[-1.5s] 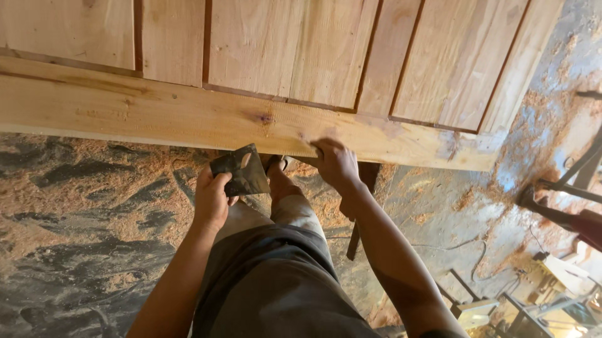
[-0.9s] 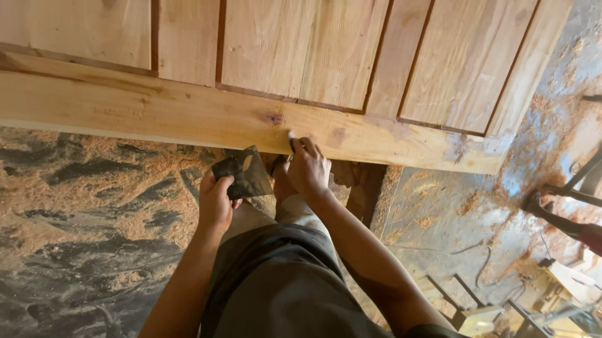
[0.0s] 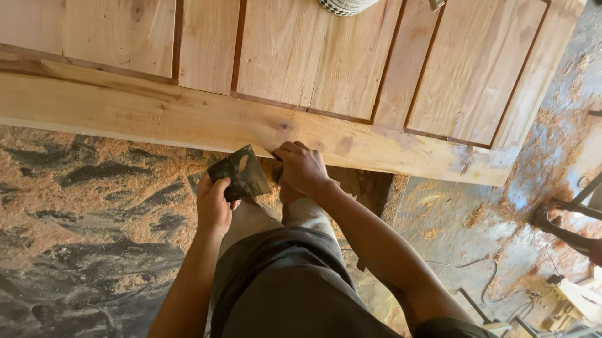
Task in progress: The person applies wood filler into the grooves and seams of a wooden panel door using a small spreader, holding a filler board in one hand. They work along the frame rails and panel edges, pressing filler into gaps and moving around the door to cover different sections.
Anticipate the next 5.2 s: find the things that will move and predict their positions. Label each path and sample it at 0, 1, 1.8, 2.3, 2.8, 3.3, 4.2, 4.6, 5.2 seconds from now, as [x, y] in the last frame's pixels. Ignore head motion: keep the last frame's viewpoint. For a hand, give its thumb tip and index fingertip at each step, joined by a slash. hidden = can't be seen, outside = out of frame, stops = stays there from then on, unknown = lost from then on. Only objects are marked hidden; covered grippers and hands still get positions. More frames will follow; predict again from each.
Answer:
wide dark square filler plate: [240, 174] [247, 178] [243, 171] [251, 158] [243, 162] [248, 147] [255, 138] [266, 130] [251, 114]
small dark spreader blade: [280, 155] [318, 171] [320, 131] [297, 161] [283, 149] [302, 134] [304, 144] [308, 164] [317, 146]
left hand: [226, 179]/[227, 169] [235, 182]/[236, 172] [231, 174]/[233, 166] [240, 160]/[240, 151] [233, 167]/[232, 155] [233, 147]/[238, 137] [238, 137]/[246, 134] [249, 123]/[258, 121] [236, 113]/[243, 110]
right hand: [284, 160]/[272, 151] [323, 171]/[317, 161] [324, 138]/[317, 128] [308, 167]/[296, 157] [290, 153]/[282, 142] [312, 142]/[304, 134] [308, 152]/[304, 134] [308, 163]/[301, 153] [328, 143]/[307, 140]

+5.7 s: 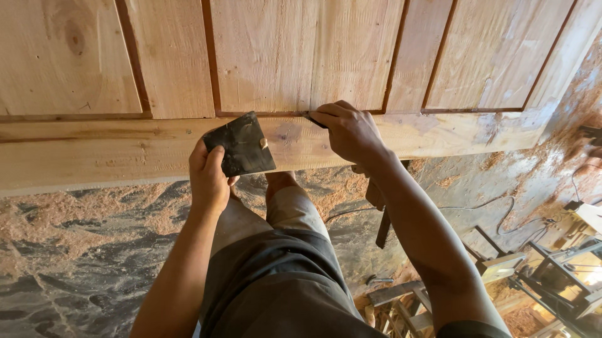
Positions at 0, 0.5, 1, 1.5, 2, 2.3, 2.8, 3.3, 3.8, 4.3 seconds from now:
wide dark square filler plate: [240, 146] [237, 154] [243, 156] [247, 157] [260, 147] [275, 154] [245, 130] [245, 150] [254, 158] [250, 162]
small dark spreader blade: [317, 120] [317, 127] [313, 119] [322, 114] [321, 172] [315, 157] [323, 126] [316, 127] [313, 126] [314, 118]
left hand: [220, 146]/[226, 138] [218, 153]/[224, 144] [223, 156]/[229, 147] [227, 158]/[232, 151] [242, 145]/[250, 141] [259, 142]/[268, 140] [224, 129]/[232, 122] [228, 149]/[233, 146] [235, 157]/[242, 152] [232, 160]/[239, 156]
right hand: [332, 121]/[313, 115] [320, 130]/[313, 115] [330, 118]/[310, 118] [329, 114]/[320, 113] [325, 173]/[311, 164] [336, 151]/[307, 152] [338, 126]/[318, 120] [326, 130]/[309, 117] [319, 130]/[308, 118] [323, 116]/[307, 118]

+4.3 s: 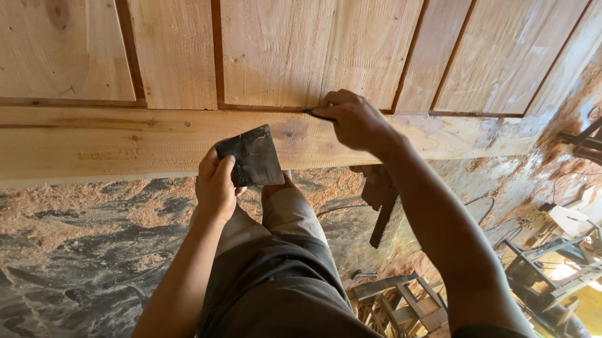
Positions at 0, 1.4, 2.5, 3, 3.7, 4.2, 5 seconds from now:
wide dark square filler plate: [250, 158] [252, 150] [272, 159] [263, 161] [261, 161] [263, 160] [274, 152]
small dark spreader blade: [319, 114] [292, 143] [330, 128] [325, 114] [325, 120] [356, 117] [347, 151]
left hand: [231, 155]/[239, 151] [227, 152]/[232, 134] [255, 155]/[259, 142] [246, 161]/[253, 157] [244, 160]/[252, 154] [246, 161]/[254, 153] [254, 144]/[262, 131]
right hand: [328, 112]/[312, 114] [300, 151]/[289, 129] [348, 128]/[328, 122] [341, 112]/[326, 111] [335, 120]/[326, 107] [361, 130]/[354, 118] [350, 157]/[348, 141]

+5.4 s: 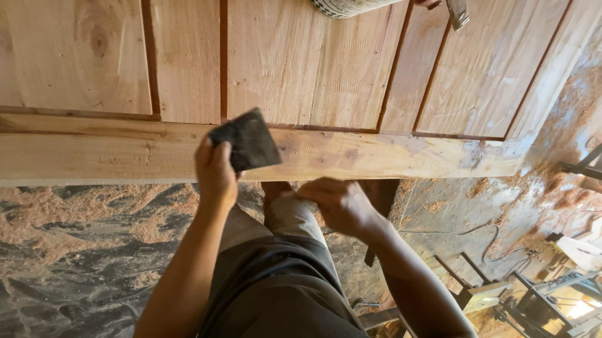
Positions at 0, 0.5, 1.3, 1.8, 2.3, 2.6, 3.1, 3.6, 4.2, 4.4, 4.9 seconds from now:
wide dark square filler plate: [245, 142] [215, 168] [237, 157] [265, 160] [236, 171] [165, 182] [154, 190] [157, 181] [141, 185] [146, 183] [161, 180]
small dark spreader blade: [301, 194] [281, 118] [349, 128] [331, 132] [264, 171] [276, 161] [260, 180] [198, 178] [208, 163] [211, 143] [214, 159]
left hand: [230, 144]/[236, 138] [196, 173]/[200, 162] [216, 159]/[220, 150] [250, 159]/[257, 153] [214, 169]/[221, 160] [148, 191]/[150, 181] [136, 198]/[136, 186] [139, 189]/[145, 178] [126, 198]/[125, 186] [128, 194]/[131, 185] [145, 188]/[147, 179]
right hand: [320, 187]/[300, 188] [295, 120]/[284, 114] [355, 122]/[352, 115] [339, 144]/[335, 130] [281, 185]/[266, 169] [280, 163]/[266, 154] [261, 176]/[256, 170] [204, 184]/[187, 169] [216, 165]/[206, 145] [221, 148]/[212, 133] [215, 164]/[211, 155]

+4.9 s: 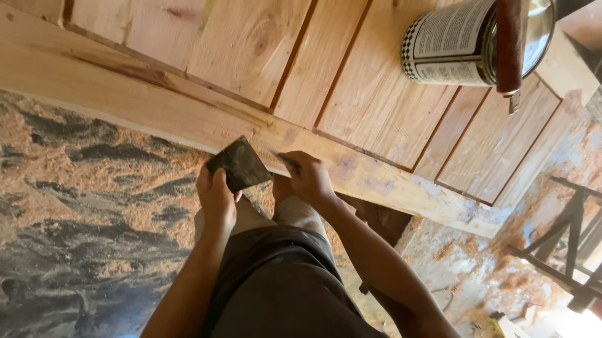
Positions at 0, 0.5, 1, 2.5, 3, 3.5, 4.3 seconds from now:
wide dark square filler plate: [239, 165] [265, 160] [294, 165] [213, 170] [229, 166] [233, 165] [265, 154]
small dark spreader blade: [286, 161] [331, 165] [346, 172] [291, 125] [297, 147] [306, 132] [303, 153]
left hand: [224, 168]/[227, 162] [246, 157]/[253, 149] [275, 152]/[285, 151] [195, 174]/[200, 165] [210, 167]/[215, 162] [214, 167]/[218, 161] [251, 157]/[254, 147]
right hand: [286, 164]/[283, 156] [339, 164]/[335, 152] [362, 151]/[364, 150] [302, 135]/[289, 126] [308, 149]/[297, 135] [315, 149]/[303, 135] [305, 161]/[305, 147]

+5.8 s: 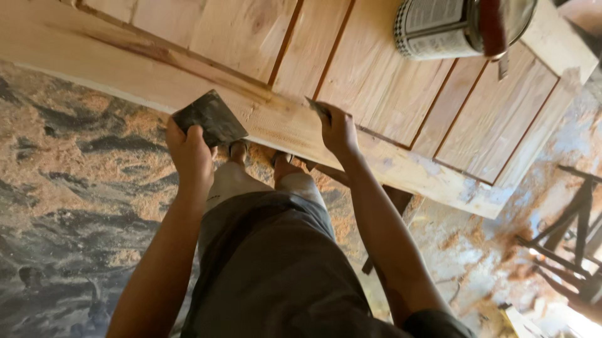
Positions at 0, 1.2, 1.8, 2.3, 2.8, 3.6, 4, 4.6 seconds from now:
wide dark square filler plate: [211, 119] [228, 151] [224, 150] [261, 111] [275, 123] [199, 132] [194, 147] [217, 146]
small dark spreader blade: [318, 110] [288, 105] [262, 127] [323, 145] [334, 164] [281, 94] [265, 119] [268, 104]
left hand: [198, 128]/[196, 113] [217, 156]/[215, 146] [213, 156]/[208, 143] [248, 115]/[250, 106] [259, 117]/[273, 106] [186, 141]/[181, 132] [184, 156]/[179, 146] [206, 152]/[202, 144]
right hand: [318, 106]/[315, 95] [296, 107]/[286, 93] [272, 130]/[260, 117] [323, 143]/[327, 138] [330, 149]/[329, 142] [275, 94]/[278, 87] [270, 117]/[257, 102] [265, 98]/[259, 95]

